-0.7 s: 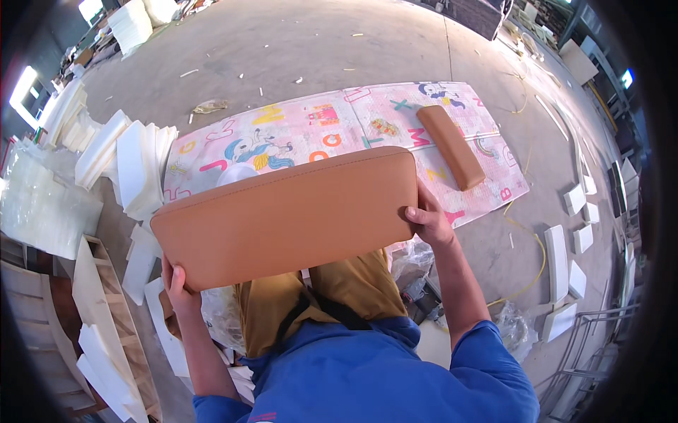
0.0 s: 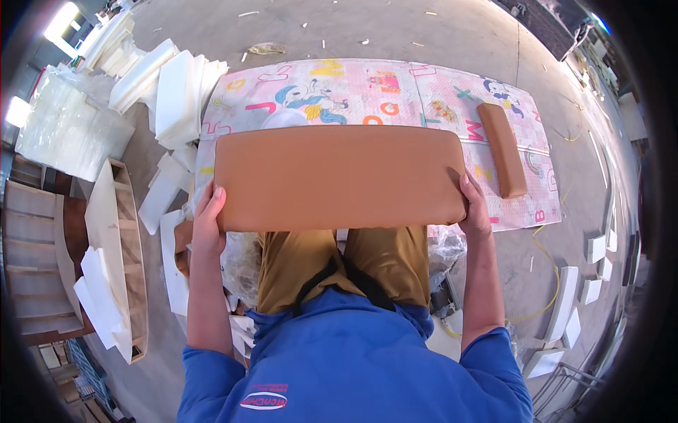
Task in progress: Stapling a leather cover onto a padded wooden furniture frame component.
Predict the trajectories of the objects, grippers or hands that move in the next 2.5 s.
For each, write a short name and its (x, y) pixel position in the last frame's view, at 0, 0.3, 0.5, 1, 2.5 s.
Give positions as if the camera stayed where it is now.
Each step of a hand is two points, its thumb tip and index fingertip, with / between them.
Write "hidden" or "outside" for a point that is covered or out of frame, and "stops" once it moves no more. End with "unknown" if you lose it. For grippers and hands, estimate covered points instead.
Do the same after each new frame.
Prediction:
large brown leather-covered padded panel: (339, 178) (333, 175) (324, 164) (331, 151) (342, 136)
left hand: (218, 186)/(225, 172) (209, 184)/(220, 167) (200, 169)/(212, 150) (199, 144)/(223, 132) (233, 108)/(254, 127)
right hand: (462, 173)/(447, 160) (465, 169)/(448, 157) (469, 149)/(449, 145) (472, 132)/(455, 136) (414, 129)/(404, 138)

